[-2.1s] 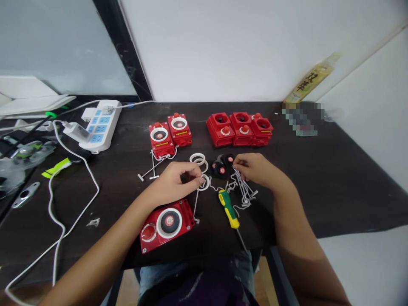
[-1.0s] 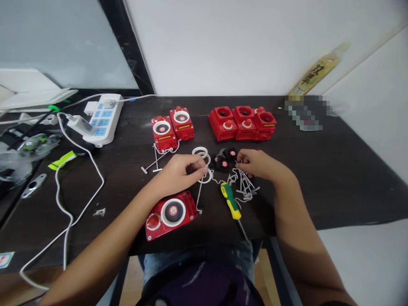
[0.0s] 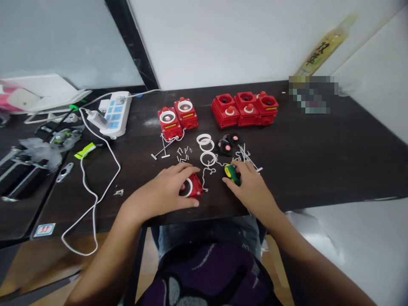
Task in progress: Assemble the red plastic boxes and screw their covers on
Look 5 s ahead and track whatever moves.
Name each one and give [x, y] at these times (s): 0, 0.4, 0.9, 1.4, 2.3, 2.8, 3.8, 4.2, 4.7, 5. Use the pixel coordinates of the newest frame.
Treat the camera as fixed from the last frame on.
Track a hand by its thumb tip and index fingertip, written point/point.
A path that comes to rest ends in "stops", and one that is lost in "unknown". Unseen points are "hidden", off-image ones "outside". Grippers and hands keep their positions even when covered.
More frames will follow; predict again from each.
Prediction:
red plastic box with white ring and black disc: [186, 186] [179, 195] [186, 206] [186, 203] [188, 201] [187, 201] [182, 203] stops
green and yellow screwdriver: [235, 178] [241, 182] [245, 192] [239, 185] [237, 185] [237, 184] [233, 193] [232, 194] [231, 193] [233, 198]
left hand: [197, 198]/[202, 172] [188, 204]/[186, 185] [195, 214]/[193, 193] [199, 211]/[196, 189] [200, 209]/[196, 189] [200, 209]/[196, 189] [195, 209]/[193, 190] [185, 199]/[189, 188] [183, 199]/[188, 188] [182, 198]/[187, 189]
right hand: [226, 177]/[228, 165] [246, 170]/[249, 155] [260, 189]/[268, 173] [252, 179]/[256, 169] [249, 178]/[252, 167] [249, 177]/[252, 168] [245, 197]/[238, 187] [240, 192]/[234, 179] [241, 184]/[235, 175] [241, 194]/[237, 182]

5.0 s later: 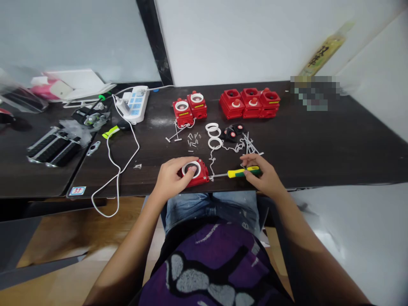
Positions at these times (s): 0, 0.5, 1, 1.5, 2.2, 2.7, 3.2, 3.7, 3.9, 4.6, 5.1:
green and yellow screwdriver: [237, 173] [236, 176] [235, 174] [234, 174] [234, 172] [235, 174] [236, 183] [234, 181] [235, 181] [235, 177] [234, 178]
right hand: [244, 170]/[241, 160] [244, 180]/[239, 169] [241, 177]/[237, 169] [244, 176]/[240, 170] [243, 176]/[241, 164] [245, 175]/[239, 163] [237, 177]/[246, 179] [232, 186]/[234, 181] [232, 186]/[234, 180] [237, 172]/[236, 176] [233, 183]/[235, 176]

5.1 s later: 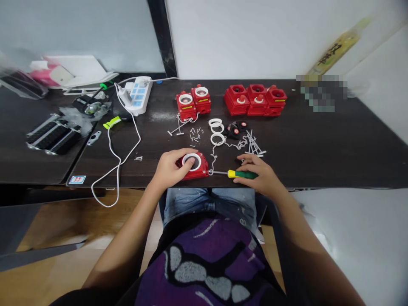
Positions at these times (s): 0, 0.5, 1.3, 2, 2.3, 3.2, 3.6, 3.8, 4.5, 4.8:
right hand: [235, 179]/[236, 173] [236, 173]/[232, 167] [237, 174]/[233, 170] [235, 176]/[233, 172] [237, 174]/[232, 169] [236, 172]/[231, 168] [236, 173]/[232, 170] [233, 174]/[230, 168] [235, 174]/[232, 165] [237, 174]/[232, 170]

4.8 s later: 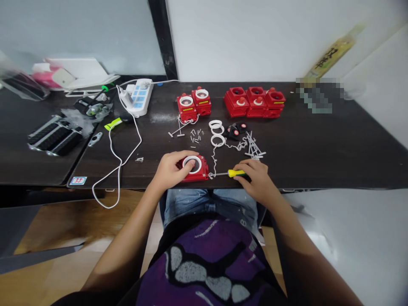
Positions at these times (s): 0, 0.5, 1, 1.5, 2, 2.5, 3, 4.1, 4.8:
red plastic box with white ring and black disc: [192, 168] [191, 168] [191, 167] [190, 166] [190, 167] [191, 167] [191, 166] [199, 163] [199, 163]
green and yellow screwdriver: [235, 173] [236, 172] [257, 164] [222, 173] [224, 173] [282, 142] [352, 121] [274, 141] [239, 160]
short kinked white string: [215, 161] [215, 161] [215, 161] [213, 157] [212, 155] [251, 144] [290, 136] [256, 143] hidden
left hand: [194, 162]/[198, 156] [194, 161]/[199, 156] [192, 160]/[194, 156] [192, 157]/[192, 154] [192, 158]/[192, 154] [192, 158]/[192, 155] [191, 157]/[192, 155] [193, 152]/[196, 153] [196, 166]/[191, 150]
right hand: [237, 175]/[232, 171] [236, 175]/[234, 170] [253, 169]/[249, 161] [211, 174]/[211, 174] [215, 174]/[218, 178] [261, 140]/[264, 142] [310, 113]/[318, 112] [260, 139]/[261, 136] [236, 167]/[235, 157]

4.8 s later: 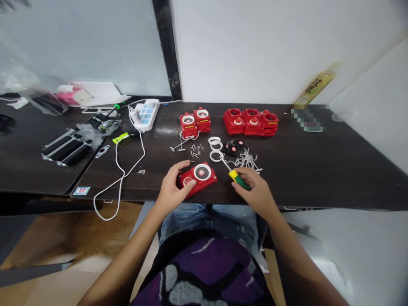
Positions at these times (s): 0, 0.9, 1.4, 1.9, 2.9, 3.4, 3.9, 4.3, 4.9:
green and yellow screwdriver: [235, 176] [230, 157] [227, 155] [217, 151] [218, 154] [222, 152] [227, 154] [219, 150] [216, 153]
left hand: [195, 180]/[191, 165] [199, 196]/[201, 169] [199, 196]/[200, 172] stops
right hand: [233, 183]/[232, 172] [225, 159]/[229, 145] [221, 157]/[224, 143] [207, 145]/[212, 147] [228, 139]/[215, 144] [237, 134]/[216, 145] [224, 152]/[221, 143] [229, 133]/[218, 141] [224, 139]/[210, 141]

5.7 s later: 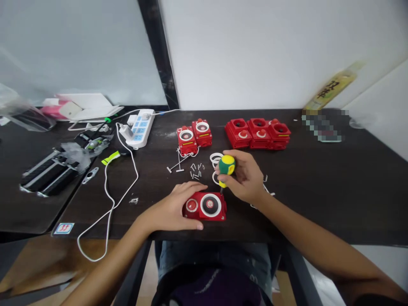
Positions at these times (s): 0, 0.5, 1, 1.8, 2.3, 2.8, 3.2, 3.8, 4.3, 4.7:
green and yellow screwdriver: [225, 172] [238, 177] [238, 174] [235, 168] [233, 178] [236, 186] [238, 180] [240, 182] [241, 177] [245, 177]
left hand: [203, 229]/[209, 187] [216, 203]/[224, 195] [216, 204]/[224, 196] [216, 204]/[221, 196] [216, 200]/[211, 200] [217, 202]/[210, 201] [222, 206]/[222, 198] stops
right hand: [217, 176]/[224, 152] [235, 189]/[232, 164] [243, 184]/[236, 163] [255, 177]/[244, 161] [242, 196]/[241, 171] [243, 195]/[230, 168] [240, 184]/[250, 163] [254, 183]/[245, 162] [253, 175]/[248, 160] [260, 166]/[254, 150]

